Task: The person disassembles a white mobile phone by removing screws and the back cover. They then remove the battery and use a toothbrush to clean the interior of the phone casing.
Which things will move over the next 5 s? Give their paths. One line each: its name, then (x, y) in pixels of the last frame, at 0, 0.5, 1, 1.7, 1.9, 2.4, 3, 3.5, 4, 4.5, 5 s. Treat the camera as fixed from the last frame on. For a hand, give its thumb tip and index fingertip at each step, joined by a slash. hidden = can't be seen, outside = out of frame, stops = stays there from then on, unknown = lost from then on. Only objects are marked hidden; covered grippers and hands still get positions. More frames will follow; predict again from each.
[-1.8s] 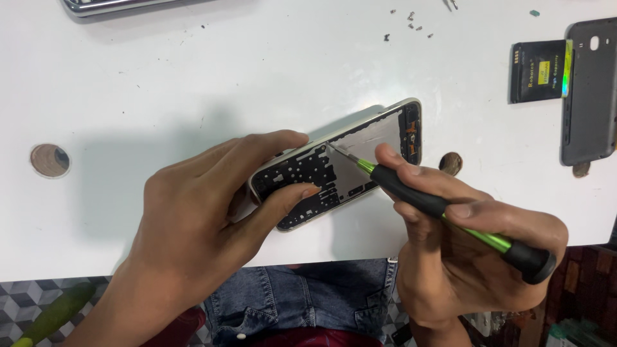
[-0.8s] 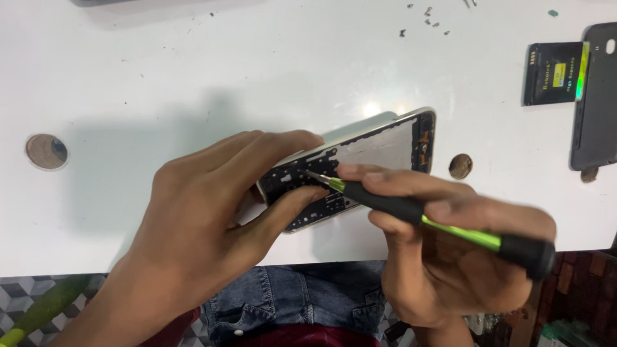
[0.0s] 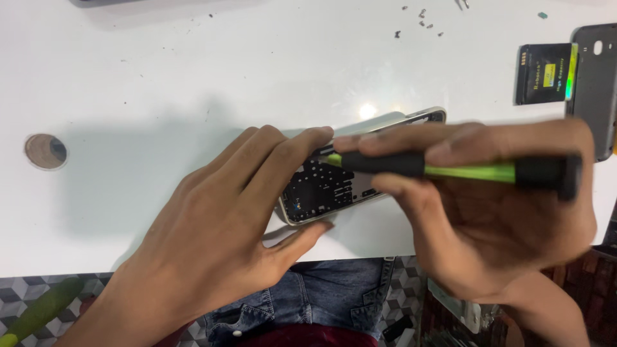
white phone frame: (359, 172) (359, 174) (354, 174) (362, 167) (362, 164) (362, 161) (361, 165) (357, 165) (344, 174) (359, 159) (362, 171)
green and black screwdriver: (439, 170) (426, 108) (394, 86) (425, 137) (426, 142) (431, 177) (419, 150) (378, 158) (344, 150) (354, 182) (408, 240)
left hand: (322, 234)/(319, 131) (324, 234)/(315, 133) (330, 234)/(305, 106) (333, 232)/(320, 123) (333, 231)/(320, 124) (329, 234)/(314, 126) (332, 234)/(313, 127) (331, 237)/(310, 128) (331, 242)/(313, 127) (327, 240)/(319, 121) (322, 237)/(328, 132)
right hand: (407, 158)/(448, 125) (401, 119)/(429, 100) (384, 102)/(391, 83) (406, 137)/(434, 127) (411, 140)/(436, 133) (396, 176)/(418, 143) (410, 145)/(441, 147) (380, 162)/(385, 136) (351, 155)/(352, 141) (352, 185)/(353, 160) (411, 279)/(383, 237)

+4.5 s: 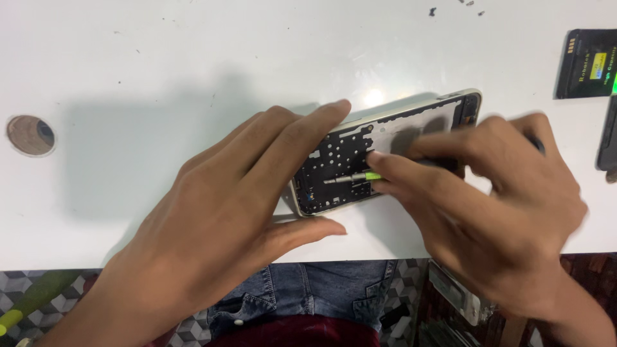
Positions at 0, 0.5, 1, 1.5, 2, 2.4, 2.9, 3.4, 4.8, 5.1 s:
white phone frame: (382, 150) (384, 164) (384, 163) (380, 162) (383, 162) (383, 162) (382, 163) (382, 164) (379, 164) (374, 157)
green and black screwdriver: (374, 175) (424, 239) (407, 220) (410, 234) (354, 285) (312, 154) (278, 100) (480, 153) (500, 224) (506, 223)
left hand: (341, 237)/(339, 106) (336, 234)/(348, 119) (336, 227)/(347, 108) (337, 233)/(342, 112) (320, 216)/(340, 113) (305, 216)/(301, 157) (292, 231)/(285, 173) (337, 229)/(343, 113) (335, 225)/(350, 115) (339, 223)/(350, 118)
right hand: (372, 179)/(374, 151) (425, 279)/(398, 235) (392, 238)/(371, 195) (413, 279)/(383, 242) (324, 226)/(295, 210) (312, 194)/(318, 176) (315, 178)/(316, 163) (503, 138)/(496, 126) (497, 260)/(510, 229) (495, 241)/(505, 205)

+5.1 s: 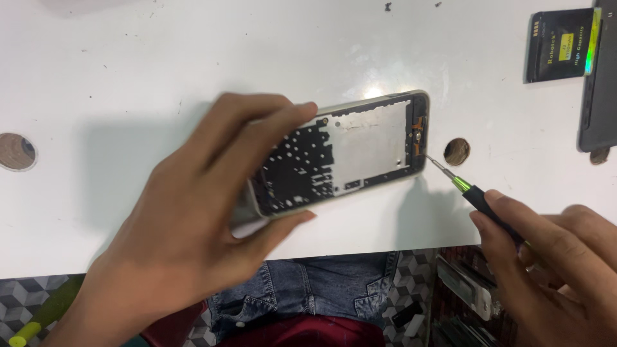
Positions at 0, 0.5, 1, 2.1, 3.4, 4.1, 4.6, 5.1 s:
white phone frame: (339, 154) (334, 192) (337, 162) (327, 159) (318, 178) (336, 181) (333, 178) (305, 153)
green and black screwdriver: (492, 210) (574, 172) (479, 239) (494, 134) (421, 91) (417, 87) (419, 82) (503, 75)
left hand: (311, 223)/(309, 116) (313, 217)/(324, 194) (313, 224)/(322, 207) (319, 226)/(322, 183) (282, 186)/(269, 135) (293, 199)/(297, 170) (272, 186)/(281, 160) (268, 137)/(279, 98)
right hand: (482, 230)/(489, 193) (547, 192)/(551, 169) (458, 224)/(473, 188) (519, 150)/(490, 147) (428, 57)/(403, 50) (431, 52)/(396, 54) (435, 43)/(402, 52) (480, 49)/(492, 26)

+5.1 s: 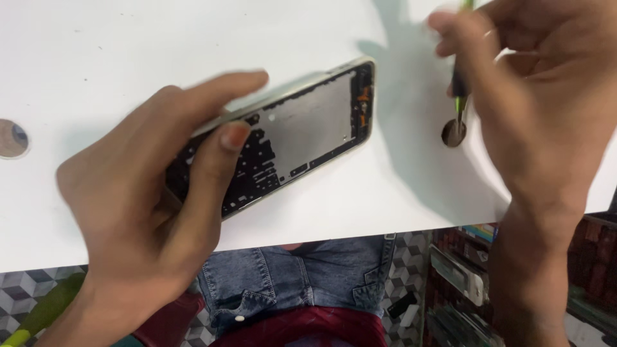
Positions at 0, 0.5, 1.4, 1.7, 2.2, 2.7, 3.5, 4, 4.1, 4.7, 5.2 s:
white phone frame: (275, 137) (268, 118) (195, 100) (277, 125) (300, 143) (307, 138) (312, 151) (313, 140) (314, 139) (310, 121) (321, 138)
green and black screwdriver: (462, 48) (419, 47) outside stops
yellow and purple toothbrush: hidden outside outside outside (345, 257) (313, 278) (318, 258) (364, 198) (309, 273) (369, 173) (405, 128)
left hand: (236, 122)/(245, 83) (276, 166)/(203, 40) (234, 145)/(202, 36) (137, 106)/(265, 62) (209, 131)/(290, 68) (187, 128)/(307, 79) (206, 139)/(315, 124) (223, 139)/(312, 79) (216, 139)/(306, 77) (259, 142)/(280, 68) (298, 152)/(297, 87)
right hand: (437, 24)/(447, 2) (437, 78)/(445, 46) outside outside (366, 266)/(353, 241) (328, 295)/(325, 290) (337, 280)/(335, 268) (375, 229)/(375, 202) (300, 261)/(297, 235) (380, 223)/(382, 208) (411, 173)/(411, 149)

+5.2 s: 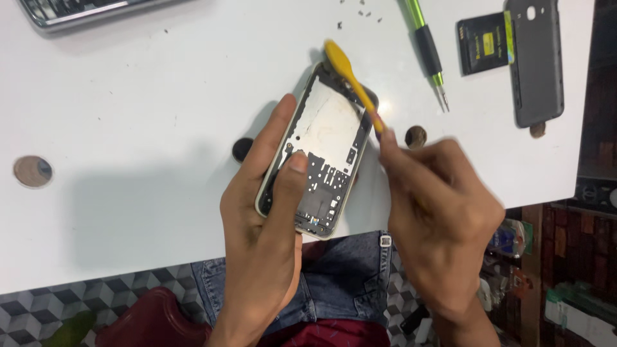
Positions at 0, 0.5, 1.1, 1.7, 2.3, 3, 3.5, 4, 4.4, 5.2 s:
white phone frame: (318, 150) (327, 138) (327, 121) (324, 135) (322, 122) (324, 126) (331, 124) (329, 105) (341, 111) (338, 118)
yellow and purple toothbrush: (384, 135) (445, 186) (436, 198) (399, 135) (375, 152) (382, 136) (382, 129) (406, 129) (380, 97) (404, 61)
left hand: (300, 162)/(296, 109) (305, 156)/(297, 101) (337, 164)/(320, 93) (332, 189)/(257, 112) (329, 197)/(266, 124) (338, 191)/(254, 111) (339, 193)/(261, 116) (328, 228)/(307, 193) (317, 218)/(313, 189) (346, 227)/(320, 187)
right hand: (398, 178)/(396, 156) (443, 207)/(457, 180) (447, 201)/(453, 181) (403, 132)/(381, 137) (382, 127)/(363, 136) (396, 133)/(372, 142) (399, 132)/(382, 135) (434, 143)/(414, 132) (404, 103)/(384, 100) (415, 70)/(399, 66)

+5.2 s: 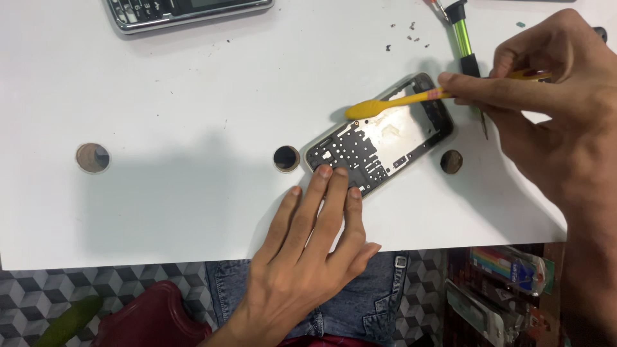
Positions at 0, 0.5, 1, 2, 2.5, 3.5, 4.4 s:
yellow and purple toothbrush: (445, 92) (426, 120) (429, 136) (456, 115) (458, 200) (498, 103) (469, 117)
left hand: (375, 240)/(353, 200) (375, 227)/(351, 196) (392, 203)/(355, 171) (381, 187)/(355, 125) (382, 185)/(355, 126) (382, 191)/(354, 128) (383, 186)/(355, 123)
right hand: (455, 100)/(441, 95) (448, 121)/(437, 114) (462, 163)/(453, 146) (467, 145)/(471, 122) (466, 191)/(462, 167) (497, 117)/(471, 99) (477, 110)/(452, 91)

